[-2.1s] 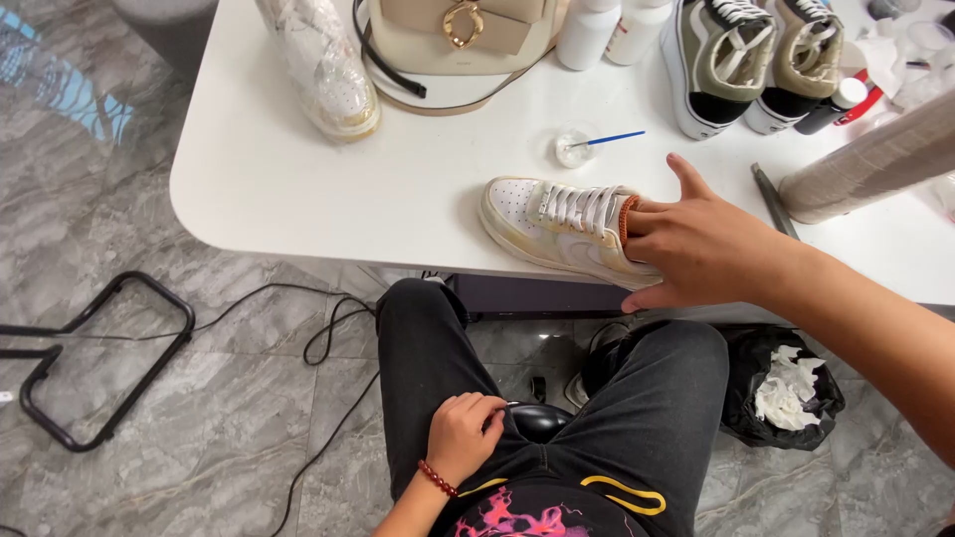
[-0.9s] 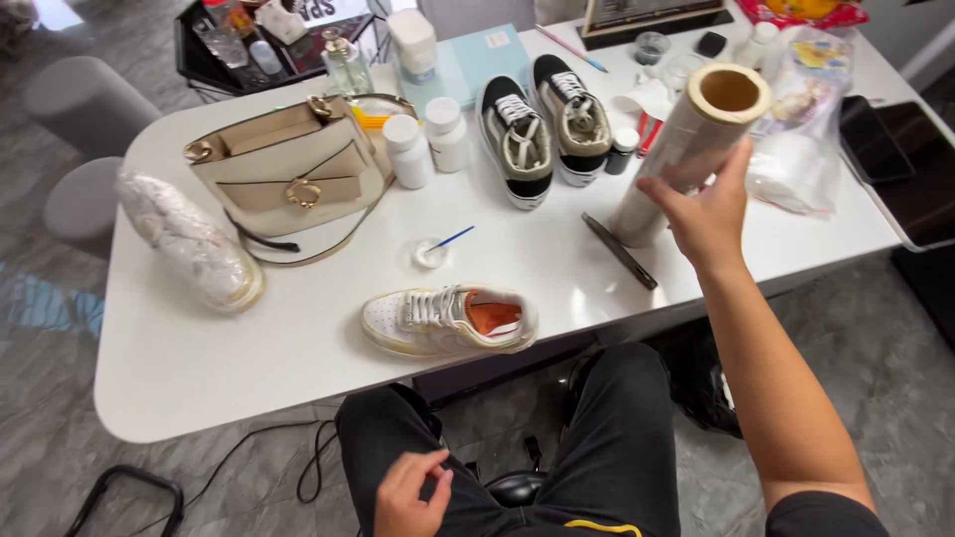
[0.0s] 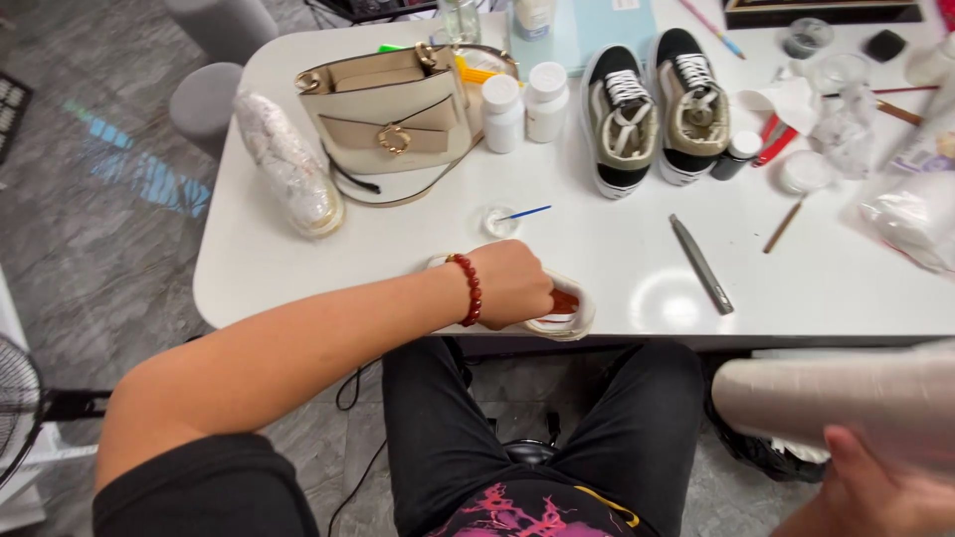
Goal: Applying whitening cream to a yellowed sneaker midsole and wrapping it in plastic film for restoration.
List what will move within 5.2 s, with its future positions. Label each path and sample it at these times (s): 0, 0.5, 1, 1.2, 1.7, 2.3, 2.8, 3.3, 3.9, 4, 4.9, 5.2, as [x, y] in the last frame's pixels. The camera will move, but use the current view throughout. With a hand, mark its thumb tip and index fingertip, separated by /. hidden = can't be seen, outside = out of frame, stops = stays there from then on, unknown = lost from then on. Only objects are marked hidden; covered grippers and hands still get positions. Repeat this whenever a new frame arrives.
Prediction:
white and yellow sneaker: [522, 303] [311, 334] [271, 314] [268, 298] [250, 299] stops
roll of plastic film: [843, 400] [789, 386] [742, 374] [701, 357] [671, 373] [570, 287] [483, 333] [448, 310] [440, 312] [439, 311] [376, 309] [394, 325]
blue-handled paintbrush: [525, 213] [525, 213] [525, 213] [525, 213] [525, 213] [532, 173] stops
small clear cup of white cream: [500, 224] [500, 224] [500, 224] [500, 224] [500, 224] [509, 185] stops
left hand: [507, 306]/[509, 306] [296, 297]/[312, 286] [234, 272]/[240, 277] [225, 264]/[220, 271] [359, 253]/[348, 214] [511, 219]/[494, 180] [458, 294]/[483, 277] [423, 258]/[435, 258] [457, 264]/[409, 235] [457, 265]/[419, 236] [422, 327]/[315, 310] [443, 341]/[349, 329]

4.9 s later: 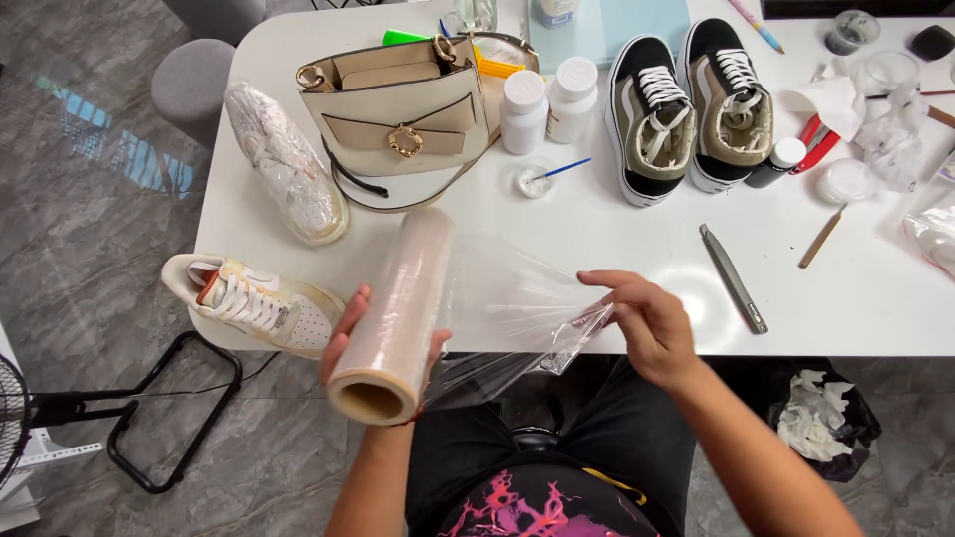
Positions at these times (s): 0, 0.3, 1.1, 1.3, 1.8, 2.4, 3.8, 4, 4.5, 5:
roll of plastic film: [394, 316] [415, 325] [501, 311] [529, 303] [543, 297] [538, 297] [537, 289] stops
left hand: [447, 346]/[333, 336] [466, 351]/[368, 347] [502, 354]/[512, 346] [529, 348]/[540, 340] [544, 338]/[568, 324] [511, 357]/[551, 326] [620, 342]/[639, 314] [621, 338]/[640, 315] [621, 337]/[640, 314] [630, 324]/[642, 302]
right hand: [620, 302]/[609, 304] [616, 322]/[605, 331] [647, 305]/[643, 302] [675, 301]/[673, 298] [662, 297]/[685, 274] [681, 325]/[684, 301] [659, 332]/[659, 322] [655, 334]/[653, 319] [677, 344]/[675, 333] [698, 356]/[708, 331]

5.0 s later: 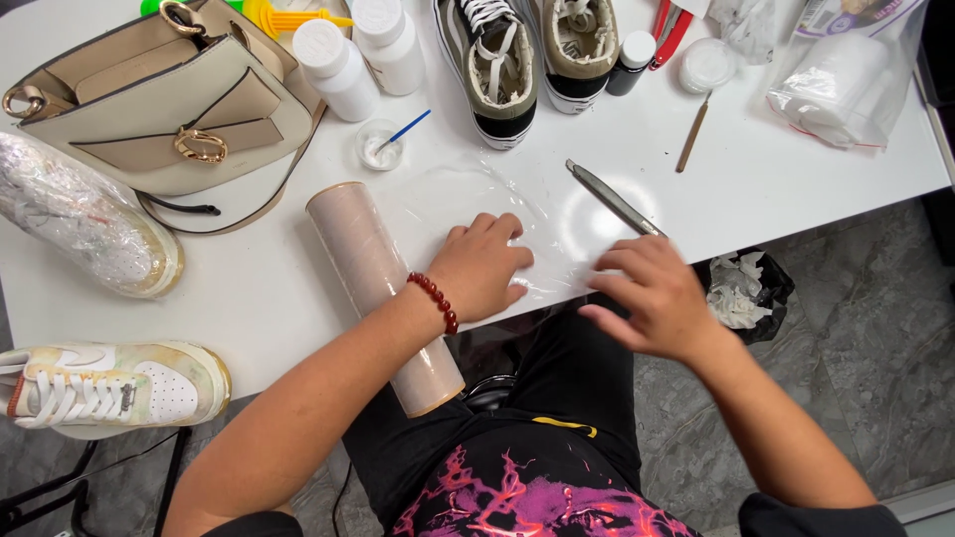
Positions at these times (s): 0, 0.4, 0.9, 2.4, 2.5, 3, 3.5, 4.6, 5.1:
roll of plastic film: [384, 298] [384, 298] [384, 298] [331, 340] [316, 348] [270, 368] [239, 390] [266, 348] [275, 346]
gray metal utility knife: [615, 200] [618, 195] [539, 215] [519, 215] [518, 213] [510, 206] [505, 212] stops
left hand: [520, 289]/[527, 261] [526, 226]/[520, 183] [518, 226]/[512, 175] [401, 289]/[406, 236] [371, 301]/[379, 253] [318, 334]/[300, 312] [265, 362]/[272, 332] [303, 278]/[277, 254] [304, 282]/[279, 238]
right hand: [584, 307]/[586, 280] [616, 243]/[622, 218] [542, 237]/[550, 229] [525, 234]/[530, 229] [527, 234]/[531, 232] [505, 232]/[522, 227] [398, 274]/[390, 217] [508, 216]/[523, 167] [473, 245]/[467, 197]

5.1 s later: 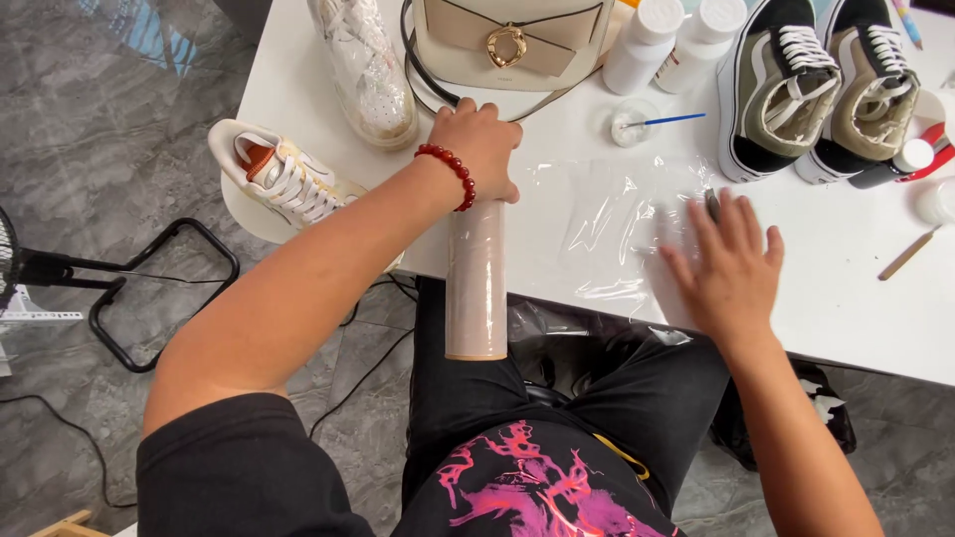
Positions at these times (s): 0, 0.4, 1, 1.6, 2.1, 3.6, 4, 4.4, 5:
white and yellow sneaker: [291, 182] [291, 182] [291, 182] [291, 182] [291, 182] [291, 182] [313, 209] [319, 209] [331, 239]
roll of plastic film: [477, 243] [478, 244] [469, 246] [477, 245] [511, 239] [490, 234] stops
blue-handled paintbrush: [666, 121] [666, 121] [666, 121] [666, 121] [666, 121] [666, 121] [657, 116] [670, 108] [707, 254]
left hand: [508, 203]/[505, 154] [508, 198]/[505, 144] [496, 193]/[495, 140] [505, 195]/[502, 140] [544, 176]/[547, 135] [428, 202]/[418, 171] [310, 195]/[272, 141] [324, 194]/[292, 133] [314, 210]/[293, 164]
right hand: [666, 250]/[694, 205] [754, 220]/[757, 206] [733, 232]/[739, 220] [728, 228]/[732, 218] [778, 252]/[789, 242] [663, 143]/[722, 90] [669, 116]/[676, 109] [692, 102]/[688, 107] [765, 260]/[746, 273]

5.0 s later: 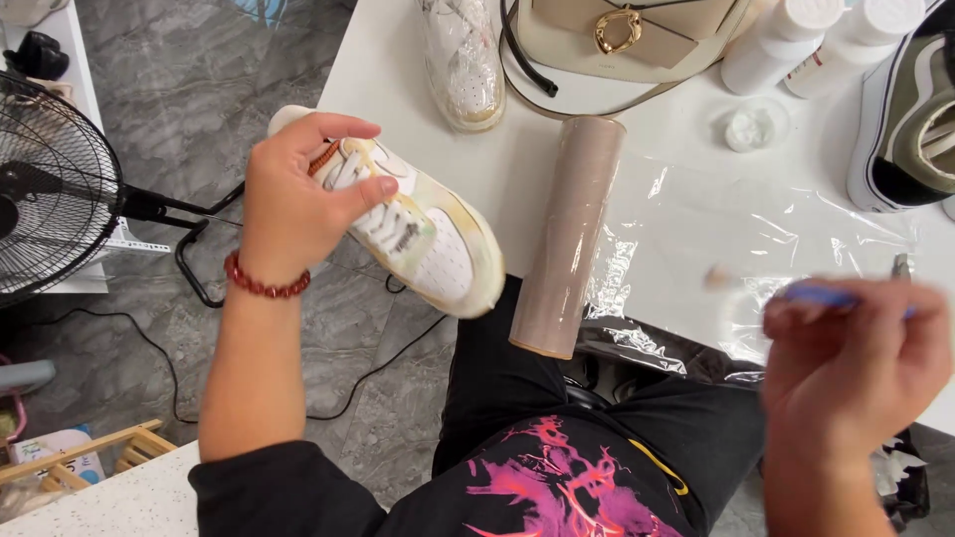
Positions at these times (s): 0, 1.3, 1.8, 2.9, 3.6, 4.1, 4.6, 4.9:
white and yellow sneaker: [400, 219] [461, 333] [466, 350] [459, 348] [403, 272] [399, 192] [506, 146] [588, 156]
blue-handled paintbrush: [806, 292] [683, 453] [677, 437] [682, 458] [855, 191] [761, 132] [771, 135] [771, 135]
left hand: [391, 188]/[377, 139] [426, 304]/[401, 249] [420, 322]/[394, 272] [414, 331]/[384, 291] [371, 247]/[342, 213] [346, 145]/[315, 129] [453, 99]/[443, 70] [538, 99]/[543, 56]
right hand: [876, 310]/[849, 320] [762, 459]/[733, 448] [754, 416]/[721, 415] [752, 430]/[717, 432] [902, 200]/[886, 202] [787, 125]/[788, 123] [889, 254]/[899, 241] [872, 277]/[876, 264]

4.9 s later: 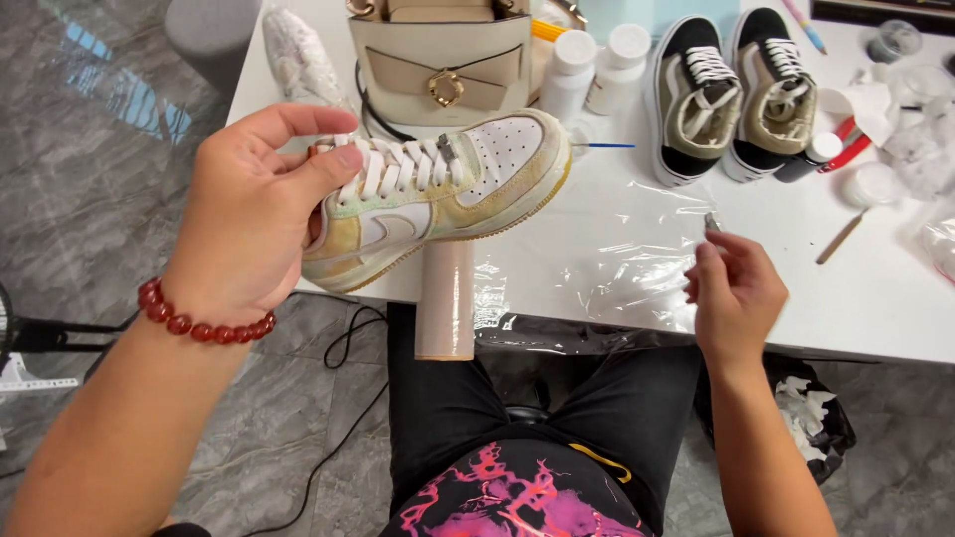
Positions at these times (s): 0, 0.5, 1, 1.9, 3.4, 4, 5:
white and yellow sneaker: [428, 194] [405, 234] [310, 257] [371, 246] [400, 225] [397, 240] [401, 242]
blue-handled paintbrush: [603, 146] [603, 146] [610, 155] [638, 157] [508, 315] [501, 309] [535, 219]
left hand: [352, 159]/[354, 128] [281, 348]/[294, 298] [253, 412]/[240, 376] [271, 418]/[261, 342] [277, 414]/[290, 336] [279, 409]/[290, 328] [289, 424]/[290, 335]
right hand: [706, 244]/[708, 233] [617, 161]/[650, 125] [625, 165]/[630, 137] [667, 182]/[668, 188] [548, 314]/[553, 293] [539, 311]/[542, 299] [589, 222]/[601, 211]

